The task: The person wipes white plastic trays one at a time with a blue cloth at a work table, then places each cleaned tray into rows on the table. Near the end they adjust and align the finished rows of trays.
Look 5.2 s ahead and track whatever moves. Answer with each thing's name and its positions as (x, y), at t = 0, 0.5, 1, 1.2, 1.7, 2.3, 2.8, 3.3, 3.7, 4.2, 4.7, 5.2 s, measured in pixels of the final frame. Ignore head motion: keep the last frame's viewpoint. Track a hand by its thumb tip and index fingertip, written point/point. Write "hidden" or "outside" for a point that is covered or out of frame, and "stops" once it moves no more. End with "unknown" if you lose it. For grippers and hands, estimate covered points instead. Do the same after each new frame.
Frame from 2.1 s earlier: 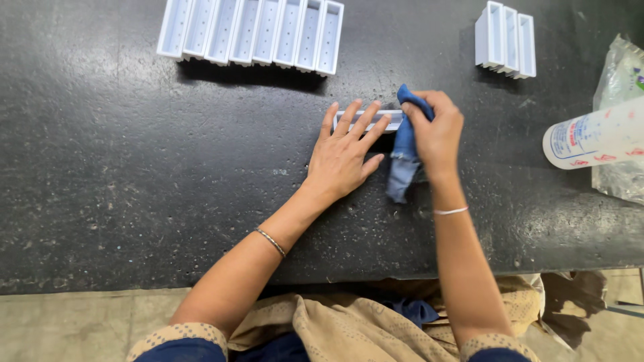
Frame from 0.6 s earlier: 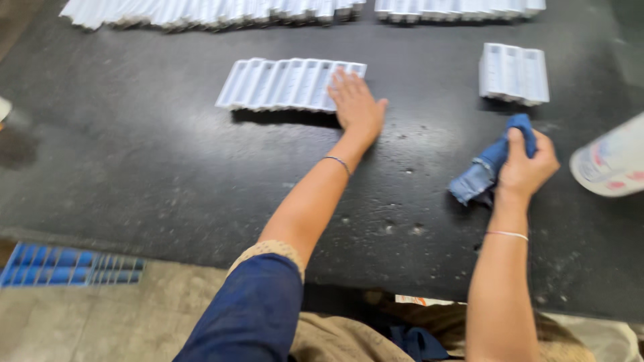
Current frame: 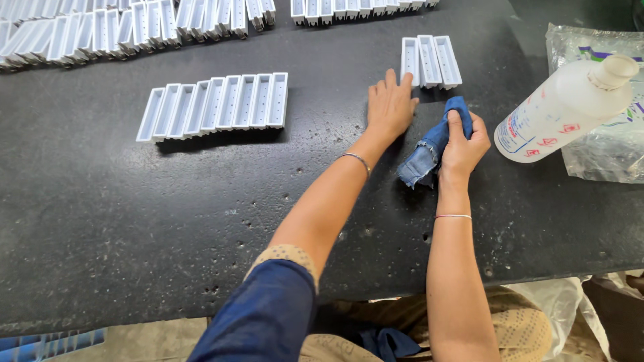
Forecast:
blue denim cloth: (433, 144) (412, 151) (379, 167) (349, 183) (399, 157) (335, 179) (333, 185) (376, 185) (384, 175) (372, 163) (388, 154) (396, 161)
white plastic tray: (410, 61) (358, 140) (361, 141) (362, 139) (364, 139) (363, 136) (367, 138) (366, 138) (364, 138) (357, 140) stops
left hand: (419, 98)/(413, 69) (341, 158)/(327, 135) (342, 156)/(336, 145) (340, 154)/(334, 140) (346, 156)/(330, 130) (339, 157)/(319, 119) (335, 155)/(319, 117) (346, 155)/(325, 120) (346, 157)/(326, 123) (344, 157)/(338, 141) stops
right hand: (453, 111)/(456, 111) (423, 115)/(431, 110) (388, 134)/(383, 120) (359, 156)/(349, 139) (399, 121)/(398, 110) (330, 146)/(322, 137) (330, 157)/(320, 146) (372, 148)/(363, 137) (384, 142)/(376, 131) (373, 129)/(367, 118) (384, 118)/(381, 112) (390, 125)/(391, 117)

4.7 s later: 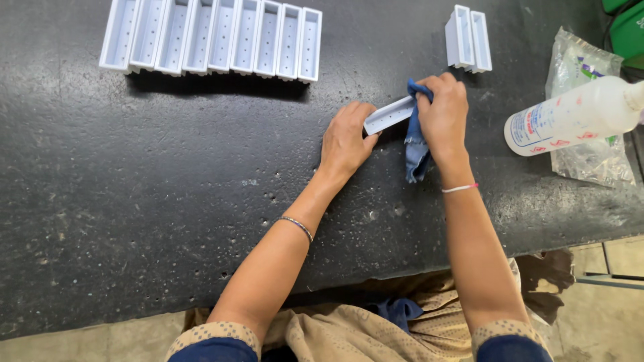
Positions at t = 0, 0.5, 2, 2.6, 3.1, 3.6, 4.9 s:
blue denim cloth: (417, 133) (422, 142) (433, 132) (458, 128) (457, 123) stops
white plastic tray: (392, 114) (393, 117) (392, 114) (395, 114) (395, 114) (362, 63) (333, 47)
white plastic tray: (461, 36) (461, 36) (461, 36) (461, 36) (461, 36) (461, 36) (409, 95)
left hand: (376, 130)/(374, 116) (377, 128)/(374, 114) (375, 131)/(372, 108) (350, 99)/(357, 85) (362, 110)/(369, 90) (355, 92)/(372, 57) (397, 117)/(391, 107)
right hand: (421, 95)/(419, 87) (424, 103)/(427, 94) (448, 97)/(454, 89) (486, 102)/(486, 101) (481, 98)/(483, 99) (481, 95)/(483, 93) (480, 93)/(482, 92)

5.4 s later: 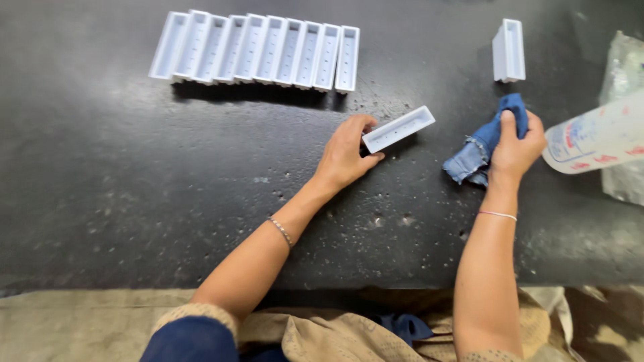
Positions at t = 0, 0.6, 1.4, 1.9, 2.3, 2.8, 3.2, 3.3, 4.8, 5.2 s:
blue denim cloth: (483, 143) (413, 166) (418, 170) (429, 154) (382, 168) (376, 174) (437, 205) (456, 211) (416, 208) (410, 212)
white plastic tray: (399, 130) (402, 133) (407, 131) (408, 130) (408, 129) (412, 128) (404, 125) (412, 136) (386, 160) (386, 160)
left hand: (380, 155)/(372, 124) (380, 150)/(373, 132) (382, 150)/(375, 133) (378, 145)/(370, 104) (374, 138)/(366, 90) (372, 139)/(365, 88) (393, 154)/(372, 90) (408, 186)/(402, 108) (411, 187)/(404, 165) (411, 185)/(403, 165)
right hand: (508, 112)/(513, 110) (423, 125)/(423, 113) (427, 133)/(425, 120) (435, 113)/(436, 104) (380, 131)/(373, 118) (374, 144)/(365, 131) (436, 164)/(431, 152) (461, 171)/(462, 156) (420, 174)/(427, 164) (419, 175)/(426, 165)

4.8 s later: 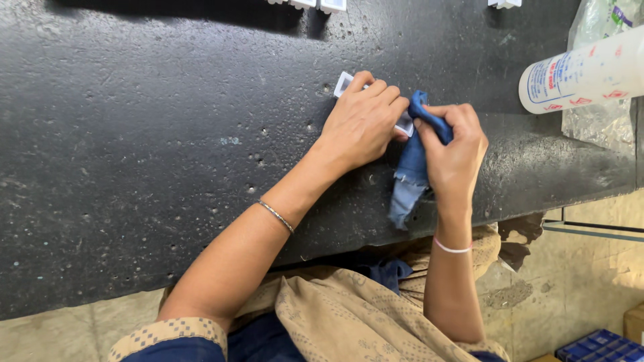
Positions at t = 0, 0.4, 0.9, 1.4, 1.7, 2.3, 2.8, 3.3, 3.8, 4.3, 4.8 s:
blue denim cloth: (413, 161) (406, 165) (409, 160) (407, 161) (435, 150) (416, 166) (409, 171) (413, 160) (435, 169) outside outside
white plastic bottle with label: (588, 72) (588, 72) (588, 72) (588, 72) (588, 72) (588, 72) (588, 72) (588, 72) (588, 72) (588, 72) (602, 72)
left hand: (406, 137)/(400, 112) (405, 135)/(398, 112) (405, 134)/(397, 114) (405, 134)/(398, 111) (404, 135)/(400, 103) (395, 124)/(394, 100) (396, 123)/(395, 101) (398, 122)/(397, 100) (395, 122)/(396, 97) (387, 124)/(390, 100) (389, 124)/(391, 100)
right hand: (418, 123)/(427, 111) (418, 124)/(426, 113) (418, 122)/(426, 113) (419, 121)/(426, 112) (448, 111)/(458, 103) (418, 123)/(424, 110) (418, 124)/(425, 116) (418, 120)/(426, 112) (443, 129)/(450, 121) outside outside

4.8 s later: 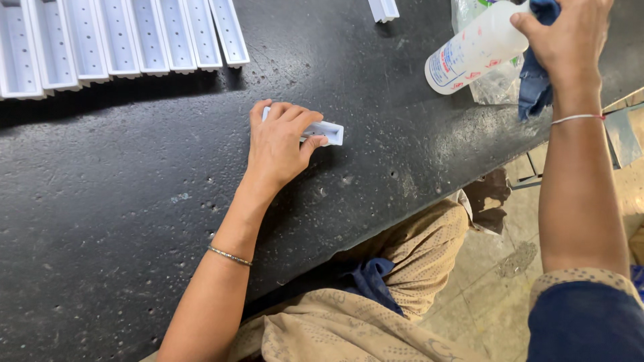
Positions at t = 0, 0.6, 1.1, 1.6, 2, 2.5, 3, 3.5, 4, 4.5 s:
blue denim cloth: (536, 65) (516, 61) (569, 78) (546, 64) (520, 64) (444, 150) (368, 175) (358, 183) (356, 175) (355, 184)
white plastic bottle with label: (481, 47) (476, 44) (550, 13) (515, 23) (475, 44) (467, 48) stops
right hand: (522, 27)/(546, 3) outside (578, 18)/(577, 17) outside (525, 14)/outside (447, 100)/(425, 91) (363, 141)/(364, 126) (359, 152)/(348, 134) stops

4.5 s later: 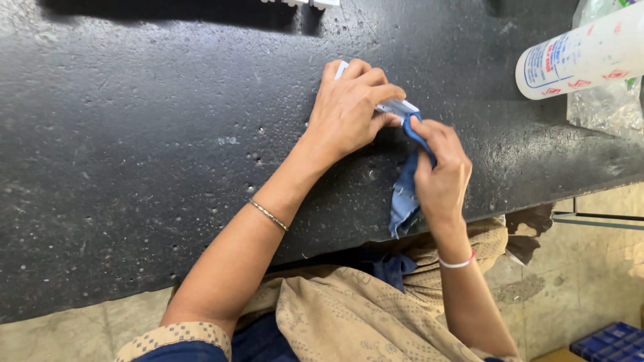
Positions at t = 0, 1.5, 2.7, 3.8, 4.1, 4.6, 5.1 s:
blue denim cloth: (408, 177) (418, 169) (407, 168) (412, 187) (444, 193) stops
left hand: (397, 122)/(399, 96) (399, 128)/(406, 100) (399, 126)/(406, 101) (398, 127)/(406, 100) (390, 86)/(397, 58) (318, 50)/(331, 21) (348, 72)/(357, 25)
right hand: (425, 141)/(415, 117) (431, 128)/(439, 115) (419, 131)/(421, 114) (417, 143)/(419, 126) (456, 149)/(455, 138) stops

